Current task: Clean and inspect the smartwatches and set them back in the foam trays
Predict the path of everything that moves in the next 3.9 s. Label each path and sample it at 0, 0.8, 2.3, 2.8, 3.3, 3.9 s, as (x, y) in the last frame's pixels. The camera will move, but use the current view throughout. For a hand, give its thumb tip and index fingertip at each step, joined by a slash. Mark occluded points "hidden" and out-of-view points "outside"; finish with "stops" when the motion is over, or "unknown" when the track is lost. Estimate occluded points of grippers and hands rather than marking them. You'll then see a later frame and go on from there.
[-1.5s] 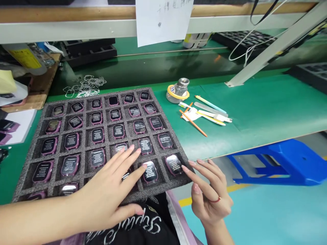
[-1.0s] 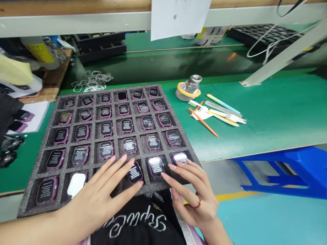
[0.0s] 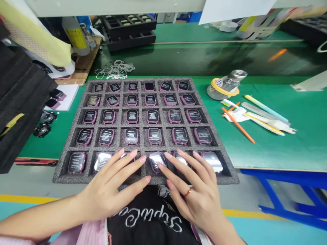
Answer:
left hand: (133, 182)/(148, 179) (96, 180)/(102, 169) (69, 169)/(80, 140) (79, 169)/(86, 141) (100, 170)/(99, 138) (112, 162)/(115, 140)
right hand: (173, 179)/(161, 168) (153, 168)/(149, 145) (104, 166)/(100, 142) (138, 161)/(130, 138) (134, 161)/(130, 137) (160, 159)/(154, 138)

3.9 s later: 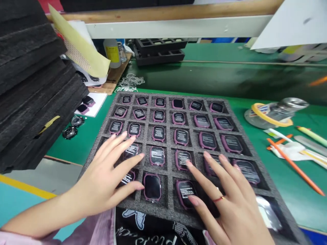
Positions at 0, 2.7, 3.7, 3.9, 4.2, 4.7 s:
right hand: (192, 190)/(188, 163) (199, 127)/(204, 107) (152, 135)/(147, 115) (151, 131)/(146, 112) (150, 130)/(145, 112) (149, 126)/(145, 110)

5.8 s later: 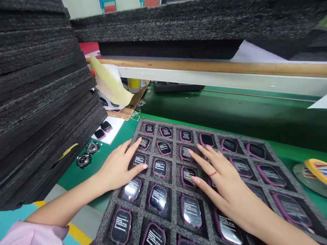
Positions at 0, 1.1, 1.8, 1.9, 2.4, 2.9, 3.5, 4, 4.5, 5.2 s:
purple smartwatch: (256, 150) (256, 150) (256, 150) (256, 150) (256, 150) (256, 150) (256, 150) (256, 150) (256, 150) (257, 138)
left hand: (145, 164)/(140, 138) (141, 160)/(139, 140) (160, 150)/(156, 131) (167, 148)/(164, 131) (166, 145)/(160, 127) (151, 140)/(146, 126) (151, 141)/(144, 123) (144, 139)/(139, 123) (143, 137)/(142, 119) (265, 156)/(252, 148)
right hand: (194, 175)/(190, 150) (221, 180)/(213, 158) (191, 155)/(189, 136) (188, 152)/(186, 135) (188, 152)/(187, 135) (198, 155)/(197, 136) (276, 186)/(278, 157) (285, 205)/(282, 174) outside (276, 127)/(265, 125)

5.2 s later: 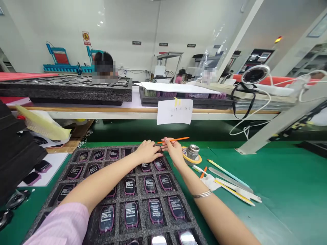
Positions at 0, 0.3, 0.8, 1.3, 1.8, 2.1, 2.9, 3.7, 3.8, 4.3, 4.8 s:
long orange pry stick: (175, 140) (171, 140) (169, 141) (167, 140) (160, 140) (156, 142) (155, 144) (156, 143) (156, 143) (160, 159) (157, 162)
purple smartwatch: (158, 146) (155, 147) (155, 150) (151, 150) hidden hidden hidden hidden hidden (155, 151) (155, 151)
purple smartwatch: hidden hidden hidden hidden (140, 150) (138, 150) (138, 150) (138, 150) (138, 150) (137, 172) (138, 172)
left hand: (162, 156)/(159, 152) (157, 157)/(156, 152) (155, 156)/(155, 151) (155, 156)/(153, 147) (144, 157)/(144, 153) (144, 157)/(143, 152) (144, 158)/(142, 149) (144, 158)/(142, 147) (144, 158)/(142, 147) (146, 183)/(145, 164) (146, 185)/(145, 169)
right hand: (161, 138)/(160, 137) (160, 137)/(158, 137) (158, 139)/(157, 140) (156, 141)/(155, 141) (149, 140)/(148, 141) (147, 142)/(145, 143) (145, 145)/(144, 145) (144, 144)/(143, 143) (145, 142)/(144, 143) (151, 161)/(151, 167) (147, 168)/(148, 171)

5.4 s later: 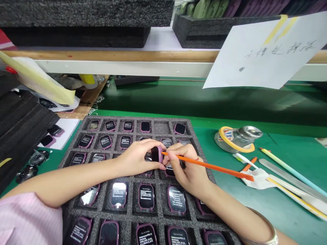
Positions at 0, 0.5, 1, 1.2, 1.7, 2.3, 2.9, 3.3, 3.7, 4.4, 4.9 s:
long orange pry stick: (207, 165) (207, 159) (240, 134) (236, 132) (235, 137) (223, 136) (228, 131) (201, 130) (195, 133) (202, 130) (170, 128)
purple smartwatch: (157, 154) (157, 153) (165, 126) (160, 127) stops
left hand: (165, 168)/(166, 151) (166, 167)/(167, 146) (172, 131)/(173, 123) (188, 147)/(187, 140) (189, 154)/(188, 145) (186, 154)/(186, 138) (177, 152)/(172, 144) (168, 151)/(166, 143) (167, 153)/(166, 139) (158, 146)/(152, 142) (145, 151)/(145, 147)
right hand: (168, 154)/(170, 159) (173, 149)/(175, 155) (214, 122)/(210, 129) (218, 122)/(208, 130) (216, 129)/(207, 137) (200, 131)/(199, 140) (200, 126)/(198, 133) (178, 127)/(177, 132) (175, 133)/(176, 138) (178, 129)/(179, 134) (149, 126)/(151, 132)

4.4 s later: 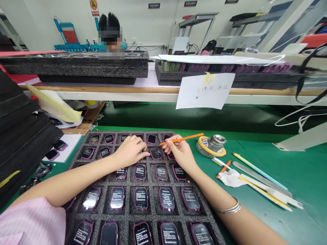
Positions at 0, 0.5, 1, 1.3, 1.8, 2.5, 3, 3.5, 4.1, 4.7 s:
long orange pry stick: (181, 139) (159, 139) (156, 142) (156, 142) (163, 126) (155, 129) (158, 125) (163, 152) (163, 163) (162, 164)
purple smartwatch: (141, 171) (141, 171) (141, 171) (141, 171) (141, 171) (141, 171) (141, 171) (140, 172) (134, 177) (135, 172)
left hand: (151, 154)/(146, 152) (140, 159)/(140, 156) (139, 159)/(139, 146) (140, 158)/(139, 145) (143, 144)/(143, 140) (139, 146)/(137, 135) (140, 145)/(139, 137) (141, 181)/(144, 170) (138, 183)/(139, 173) (139, 184)/(139, 167)
right hand: (164, 139)/(166, 143) (143, 138)/(144, 143) (140, 144)/(146, 148) (140, 145)/(146, 148) (148, 126)/(146, 127) (140, 129)/(140, 129) (144, 125)/(144, 127) (145, 151)/(149, 155) (143, 163)/(147, 168) (142, 165)/(145, 171)

